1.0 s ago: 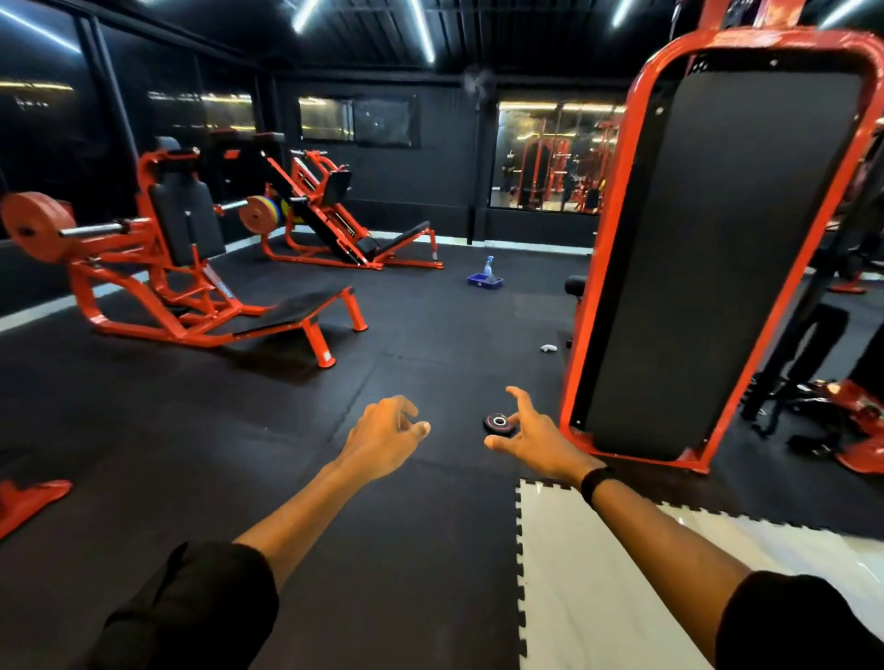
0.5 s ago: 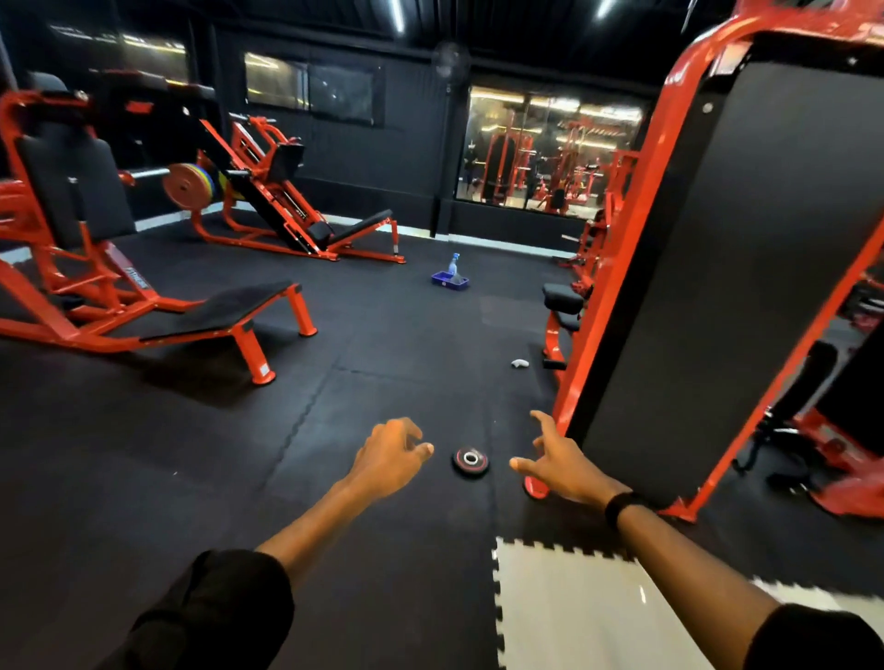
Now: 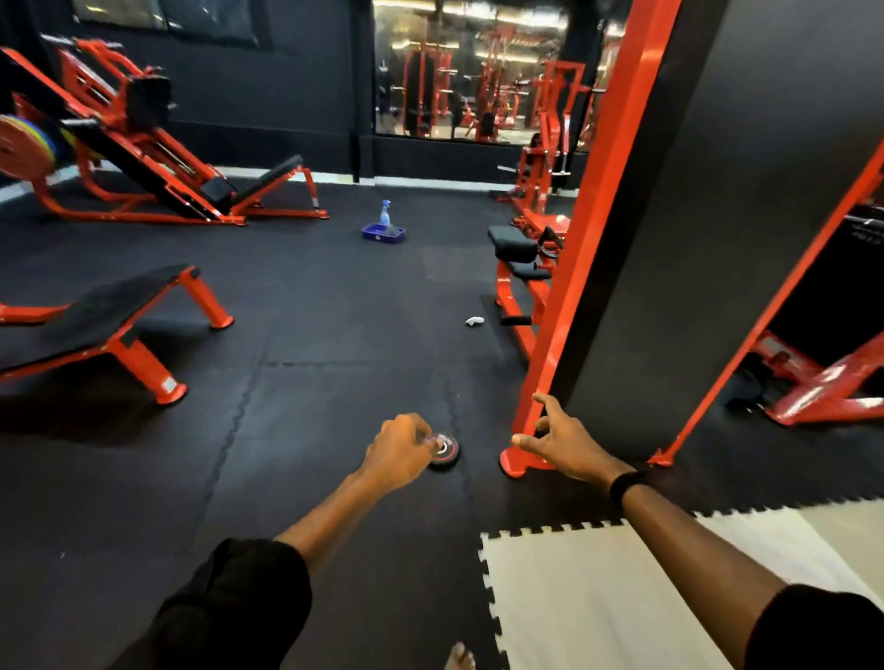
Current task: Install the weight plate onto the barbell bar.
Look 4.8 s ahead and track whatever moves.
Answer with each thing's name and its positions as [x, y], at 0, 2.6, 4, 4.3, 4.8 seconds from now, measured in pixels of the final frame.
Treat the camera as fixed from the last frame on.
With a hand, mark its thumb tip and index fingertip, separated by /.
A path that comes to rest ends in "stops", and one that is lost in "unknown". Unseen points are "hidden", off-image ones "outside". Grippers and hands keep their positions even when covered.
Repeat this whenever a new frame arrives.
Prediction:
black weight plate with red ring: [441, 449] [436, 420] [386, 97] [398, 51] [371, 54]
left hand: [439, 433]/[429, 431] [435, 421]/[414, 424] [377, 100]/[350, 80] [396, 48]/[362, 23] [357, 54]/[325, 25]
right hand: [509, 432]/[530, 390] [439, 422]/[447, 412] [375, 100]/[385, 79] [384, 48]/[397, 19] [352, 49]/[356, 19]

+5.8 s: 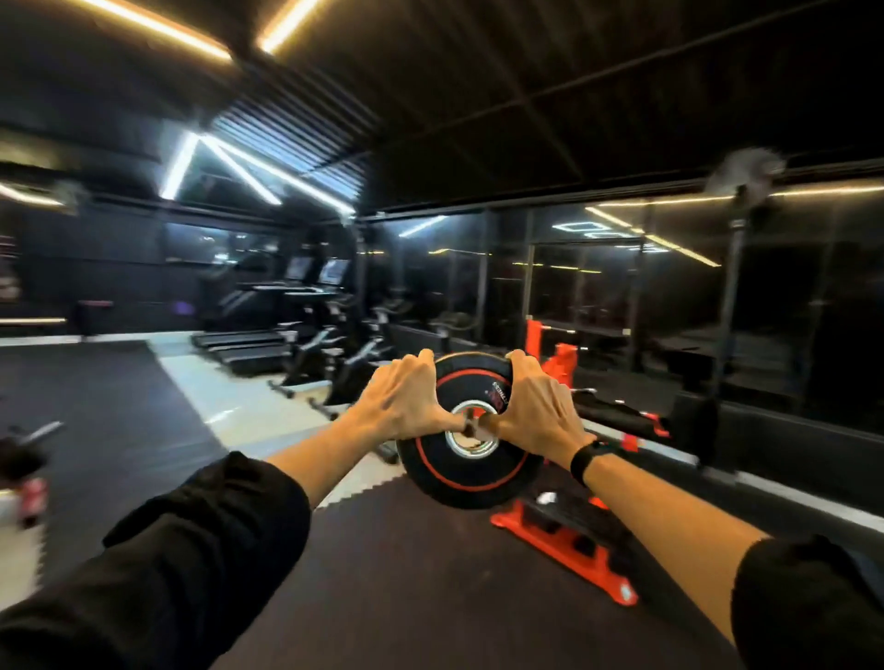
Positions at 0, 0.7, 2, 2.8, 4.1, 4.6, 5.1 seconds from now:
black weight plate with red ring: [471, 430] [277, 353] [37, 314] outside outside outside outside
left hand: [465, 418]/[425, 378] [272, 346]/[239, 322] [34, 305]/outside outside outside outside outside
right hand: [466, 410]/[498, 363] [276, 342]/[292, 317] [31, 304]/[39, 287] outside outside outside outside

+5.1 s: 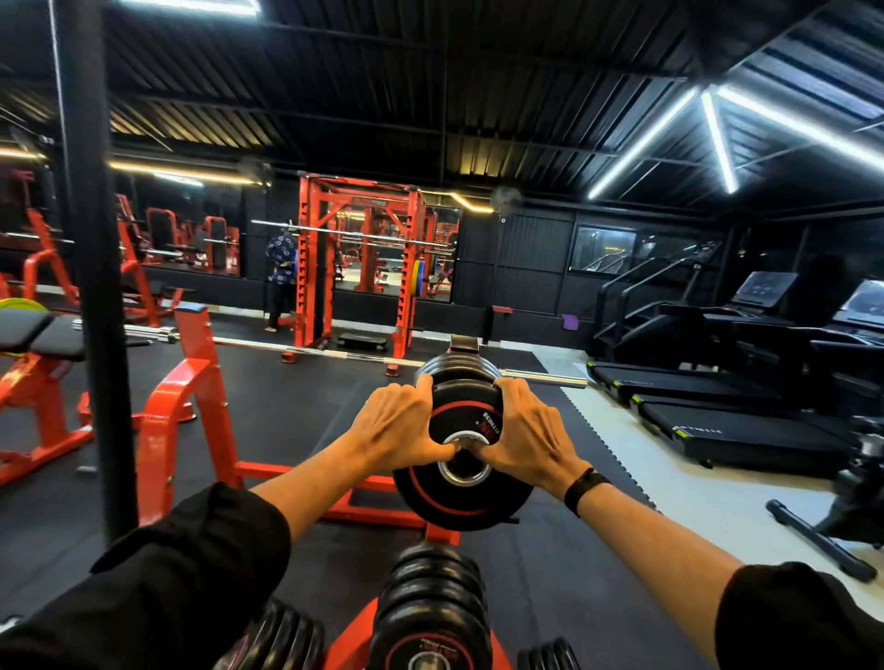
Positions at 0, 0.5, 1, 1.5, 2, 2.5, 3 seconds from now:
black weight plate with red ring: [464, 457] [460, 461] [460, 435] [460, 424] stops
left hand: [466, 437]/[425, 394] [464, 449]/[424, 402] [459, 456]/[446, 339] [452, 449]/[452, 336] [451, 451]/[452, 352] [458, 448]/[449, 364] [446, 461]/[446, 379]
right hand: [460, 438]/[494, 390] [456, 450]/[488, 397] [461, 469]/[492, 362] [473, 461]/[484, 359] [474, 465]/[483, 362] [472, 461]/[488, 367] [467, 457]/[486, 373]

